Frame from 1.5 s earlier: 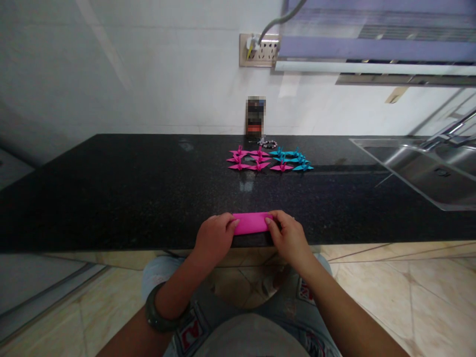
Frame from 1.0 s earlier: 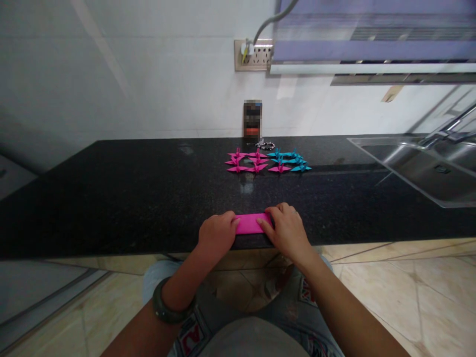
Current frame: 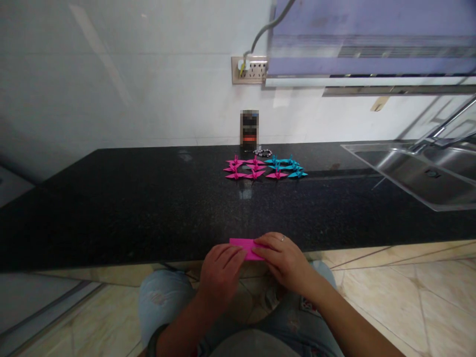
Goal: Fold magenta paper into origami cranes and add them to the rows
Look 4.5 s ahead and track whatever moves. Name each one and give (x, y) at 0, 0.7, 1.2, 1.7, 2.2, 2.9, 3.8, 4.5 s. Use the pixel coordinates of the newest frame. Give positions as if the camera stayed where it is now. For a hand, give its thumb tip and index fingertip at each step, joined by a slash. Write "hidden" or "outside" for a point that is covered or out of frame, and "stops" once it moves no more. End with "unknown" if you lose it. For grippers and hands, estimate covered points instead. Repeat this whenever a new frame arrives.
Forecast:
magenta origami paper: (247, 248) (242, 228) (248, 223) stops
left hand: (240, 262)/(249, 253) (235, 223)/(235, 223) (244, 223)/(237, 209) (242, 216)/(234, 210) (245, 220)/(235, 206) (240, 217)/(232, 208) (240, 218)/(235, 212) (240, 218)/(235, 212)
right hand: (263, 259)/(251, 250) (268, 221)/(263, 206) (258, 213)/(257, 216) (260, 209)/(259, 213) (261, 210)/(260, 216) stops

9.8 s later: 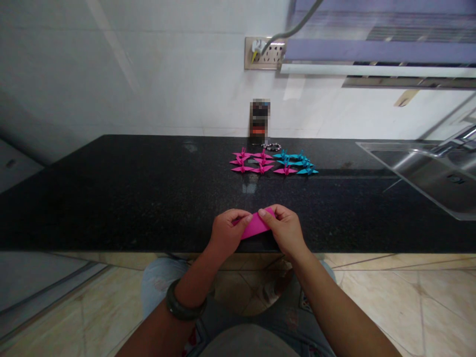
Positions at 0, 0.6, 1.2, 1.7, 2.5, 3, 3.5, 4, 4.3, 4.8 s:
magenta origami paper: (254, 225) (254, 226) (252, 217) (251, 213) (246, 211) (246, 209) (253, 222) (251, 226) (253, 230) (255, 225)
left hand: (250, 217)/(252, 218) (250, 218)/(252, 220) (249, 215)/(247, 218) (247, 213)/(245, 216) (242, 211)/(241, 214) (242, 210)/(241, 213) (251, 216)/(252, 214) (247, 219)/(246, 222) (250, 224)/(247, 225) (248, 224)/(249, 208)
right hand: (262, 212)/(263, 218) (262, 212)/(262, 217) (257, 203)/(256, 198) (249, 213)/(247, 215) (257, 209)/(255, 214) (257, 207)/(254, 211) (256, 218)/(251, 217) (254, 223)/(255, 222) (257, 227)/(258, 227) (266, 226)/(266, 226)

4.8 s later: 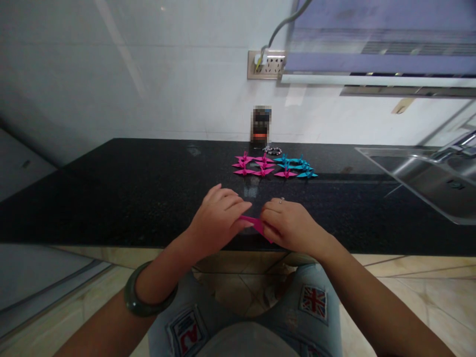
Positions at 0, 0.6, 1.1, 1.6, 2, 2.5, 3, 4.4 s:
magenta origami paper: (254, 223) (251, 220) (248, 223) (252, 205) (252, 213) (246, 206) (248, 206) (249, 202)
left hand: (247, 222)/(249, 207) (241, 216)/(240, 219) (246, 215)/(246, 219) (250, 200)/(254, 204) (250, 202)/(248, 209) (244, 195)/(247, 199) (246, 197)/(251, 196) (252, 202)/(255, 199)
right hand: (264, 225)/(265, 225) (269, 220)/(268, 223) (257, 221)/(254, 224) (263, 204)/(257, 208) (263, 206)/(262, 214) (264, 205)/(262, 204) (259, 217)/(247, 214) (258, 201)/(259, 204)

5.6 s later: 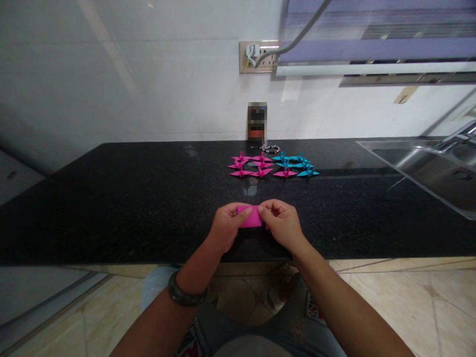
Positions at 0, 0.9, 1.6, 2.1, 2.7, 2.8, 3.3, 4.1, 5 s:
left hand: (252, 211)/(254, 210) (254, 215)/(256, 218) (242, 208)/(245, 208) (241, 207)/(244, 208) (240, 205)/(242, 206) (245, 209)/(247, 209) (237, 204)/(239, 205) (250, 212)/(252, 214) (244, 209)/(246, 211)
right hand: (260, 208)/(259, 213) (258, 213)/(258, 217) (257, 216)/(257, 219) (255, 216)/(257, 223) (255, 213)/(253, 218) (253, 213)/(251, 218) (259, 212)/(255, 217) (260, 205)/(259, 211) (256, 209)/(252, 214)

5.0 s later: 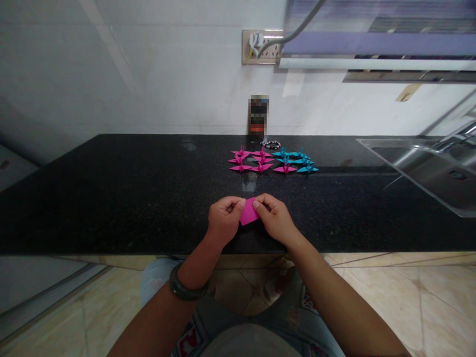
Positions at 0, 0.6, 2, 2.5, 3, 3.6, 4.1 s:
left hand: (244, 203)/(246, 204) (237, 198)/(238, 199) (238, 197)/(240, 199) (239, 199)/(242, 192) (248, 204)/(251, 198) (251, 211)/(253, 200) (247, 207)/(250, 202)
right hand: (256, 203)/(252, 207) (256, 208)/(254, 212) (254, 208)/(246, 195) (261, 206)/(248, 199) (266, 202)/(256, 197) (268, 203)/(256, 199) (265, 203)/(253, 201)

